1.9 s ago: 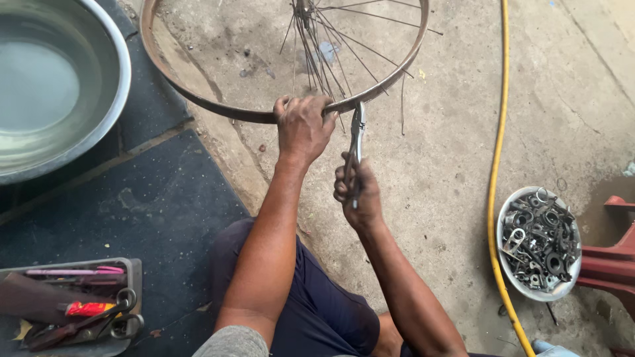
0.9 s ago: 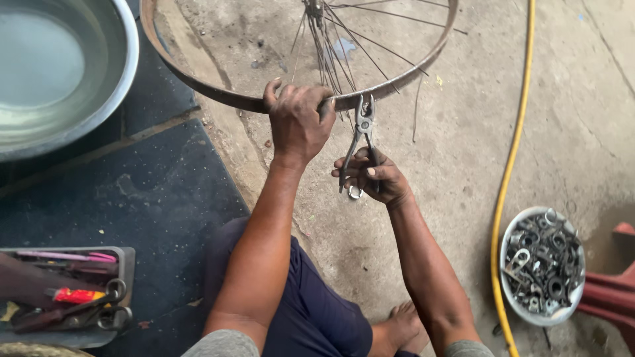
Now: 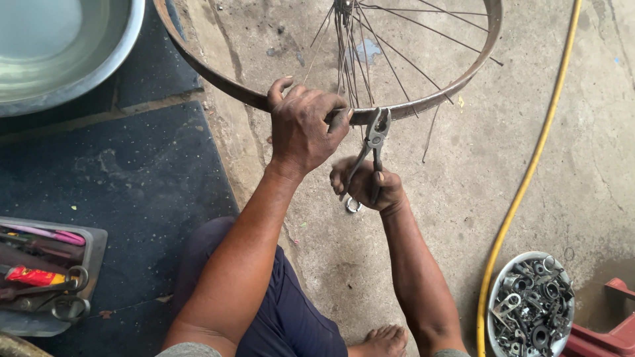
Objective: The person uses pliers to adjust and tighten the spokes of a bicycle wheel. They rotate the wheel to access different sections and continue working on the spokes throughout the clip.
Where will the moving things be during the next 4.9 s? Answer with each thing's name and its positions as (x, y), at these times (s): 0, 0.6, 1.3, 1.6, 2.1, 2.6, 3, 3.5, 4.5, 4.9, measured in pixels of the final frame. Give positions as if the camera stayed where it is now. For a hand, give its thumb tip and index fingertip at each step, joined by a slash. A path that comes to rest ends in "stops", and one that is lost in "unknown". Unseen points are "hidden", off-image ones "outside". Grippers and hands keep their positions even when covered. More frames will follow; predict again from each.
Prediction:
rusty bicycle wheel with loose spokes: (332, 18) (324, 19) (320, 11) (313, 5) (307, 17) (329, 4) (327, 2) (329, 6) (315, 7) (314, 4)
metal pliers: (372, 151) (363, 150) (349, 146) (366, 140) (367, 167) (368, 204) (348, 203) (330, 176) (331, 134) (334, 129)
left hand: (346, 109)/(341, 109) (352, 109)/(339, 111) (346, 121)/(334, 113) (348, 126)/(340, 109) (341, 117)/(330, 115) (233, 63)/(193, 57) (249, 74)/(254, 65) (303, 89)/(319, 84) (291, 80)/(316, 77) (291, 83)/(315, 79)
right hand: (381, 177)/(338, 168) (359, 181)/(335, 175) (328, 168)/(336, 166) (340, 152)/(363, 158) (343, 184)/(357, 184) (349, 218)/(344, 196) (338, 232)/(328, 196) (321, 233)/(304, 172) (327, 187)/(303, 141) (335, 169)/(314, 135)

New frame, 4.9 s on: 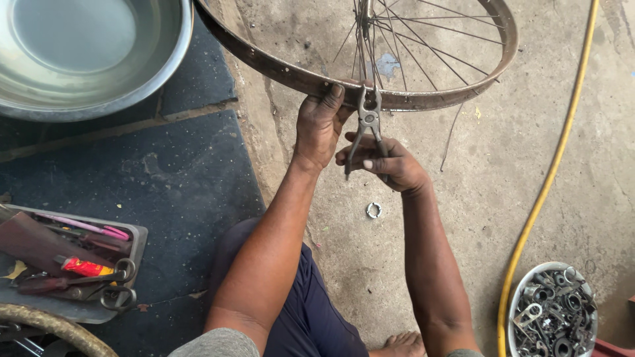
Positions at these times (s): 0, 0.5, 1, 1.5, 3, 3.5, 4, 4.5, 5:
rusty bicycle wheel with loose spokes: (359, 20) (357, 17) (360, 31) (361, 26) (365, 22) (371, 60) (343, 39) (348, 50) (353, 49)
metal pliers: (367, 131) (374, 143) (384, 164) (384, 143) (378, 150) (397, 176) (417, 158) (403, 201) (371, 224)
left hand: (335, 88)/(354, 85) (340, 92)/(356, 84) (355, 103)/(385, 102) (346, 96)/(381, 97) (342, 102)/(369, 88) (362, 130)/(399, 120) (371, 116)/(381, 117) (356, 117)/(392, 124) (349, 120)/(378, 129)
right hand: (369, 167)/(347, 137) (394, 174)/(351, 177) (380, 202)/(354, 186) (383, 184)/(355, 143) (369, 183)/(374, 185) (391, 215)/(402, 209) (442, 174)/(474, 165) (390, 230)/(403, 228) (364, 238)/(351, 225)

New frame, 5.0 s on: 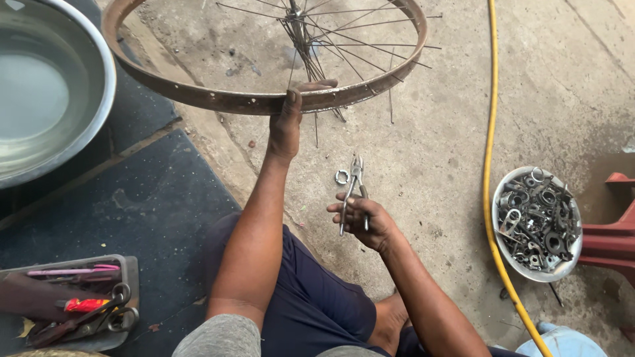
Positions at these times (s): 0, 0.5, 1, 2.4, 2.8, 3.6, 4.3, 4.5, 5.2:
rusty bicycle wheel with loose spokes: (273, 35) (280, 85) (282, 76) (259, 33) (262, 35) (271, 79) hidden hidden (266, 95)
metal pliers: (355, 188) (355, 187) (370, 184) (333, 140) (334, 139) (324, 135) (329, 140) (335, 140) (323, 143)
left hand: (291, 95)/(323, 97) (295, 97)/(310, 113) (310, 105)/(311, 88) (233, 88)/(266, 90) (234, 89)/(263, 90) (322, 138)/(336, 128) (347, 135)/(350, 148) (342, 134)/(355, 149) (339, 133)/(362, 120)
right hand: (353, 201)/(339, 196) (356, 210)/(342, 195) (369, 199)/(357, 182) (350, 187)/(314, 147) (349, 183)/(315, 149) (353, 166)/(341, 173) (353, 166)/(361, 170) (354, 166)/(364, 167) (347, 158)/(362, 148)

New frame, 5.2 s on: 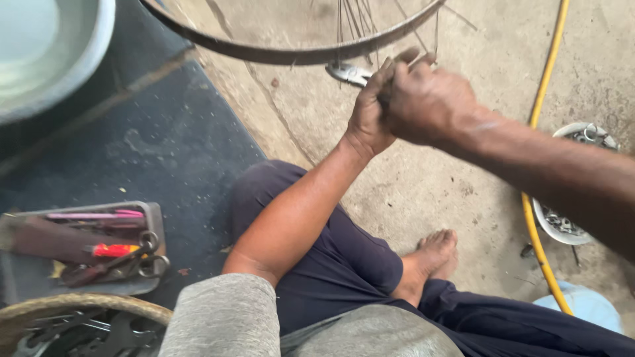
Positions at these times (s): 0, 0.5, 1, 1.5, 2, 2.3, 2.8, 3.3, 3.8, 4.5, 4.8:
rusty bicycle wheel with loose spokes: (303, 12) outside outside outside outside outside outside outside outside outside outside
metal pliers: (365, 79) (359, 87) (369, 99) (362, 91) (358, 94) (364, 84) (359, 81) (375, 86) (375, 57) stops
left hand: (388, 67)/(416, 52) (356, 62)/(371, 72) (359, 59)/(374, 77) (358, 65)/(371, 82) (356, 64)/(369, 76) (319, 46)/(318, 39) (331, 49)/(331, 35) (390, 66)/(395, 54) (380, 46)/(396, 27) (377, 49)/(393, 28) (376, 44)/(383, 36)
right hand: (393, 98)/(410, 88) (387, 127)/(392, 62) (424, 105)/(376, 128) (397, 96)/(349, 119) (364, 111)/(341, 119) (339, 125)/(349, 111) (335, 134)/(346, 106) (368, 136)/(412, 92) (371, 100)/(417, 64) (369, 96)/(417, 57) (368, 91)/(419, 52)

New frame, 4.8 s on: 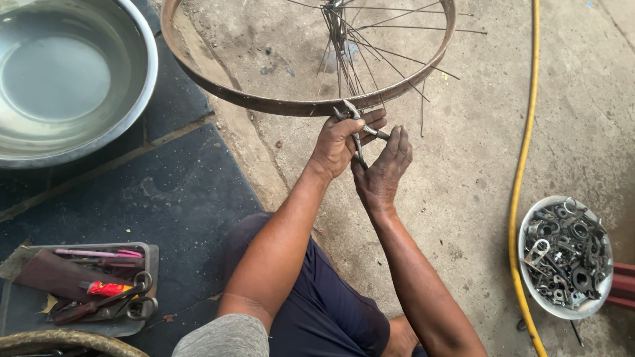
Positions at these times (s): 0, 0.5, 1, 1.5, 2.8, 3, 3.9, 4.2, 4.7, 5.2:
rusty bicycle wheel with loose spokes: (314, 25) (307, 24) (311, 23) (302, 23) (305, 22) (302, 22) (295, 20) (285, 12) (287, 16) (299, 7)
metal pliers: (359, 131) (355, 130) (354, 132) (351, 132) (356, 131) (353, 128) (354, 119) (360, 113) (363, 155) (357, 184)
left hand: (359, 123)/(366, 116) (367, 122)/(373, 117) (363, 118)/(367, 122) (358, 112)/(364, 119) (354, 113)/(358, 108) (353, 111)/(356, 105) (359, 109)/(360, 104) (358, 116)/(359, 87) (330, 103)/(352, 88) (330, 105)/(348, 94)
right hand: (357, 157)/(398, 129) (356, 153)/(379, 133) (358, 166)/(362, 146) (377, 156)/(347, 153) (371, 164)/(372, 154) (368, 159)/(372, 142) (375, 135)/(400, 109) (380, 129)/(405, 108) (359, 184)/(354, 186) (358, 208)/(337, 193)

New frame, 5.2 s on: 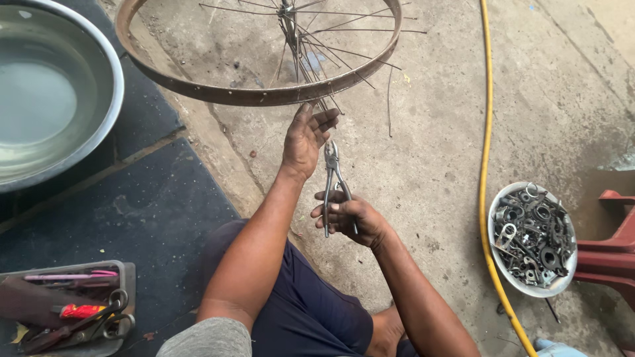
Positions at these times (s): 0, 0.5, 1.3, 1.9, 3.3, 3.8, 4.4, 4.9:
rusty bicycle wheel with loose spokes: (266, 22) (270, 67) (262, 42) (267, 31) (332, 63) (337, 63) (305, 77) (320, 78)
metal pliers: (334, 183) (348, 209) (360, 211) (387, 172) (363, 215) (365, 206) (336, 206) (328, 208)
left hand: (302, 110)/(320, 100) (266, 100)/(287, 91) (222, 110)/(257, 95) (263, 95)/(269, 104) (280, 107)/(282, 105) (270, 91)/(278, 86) (217, 98)/(235, 93) (225, 97)/(247, 89)
right hand: (337, 206)/(317, 195) (351, 216)/(344, 212) (357, 218)/(343, 222) (383, 175)/(376, 171) (360, 202)/(358, 211) (355, 229)/(351, 206) (353, 250)/(331, 209) (342, 246)/(326, 215)

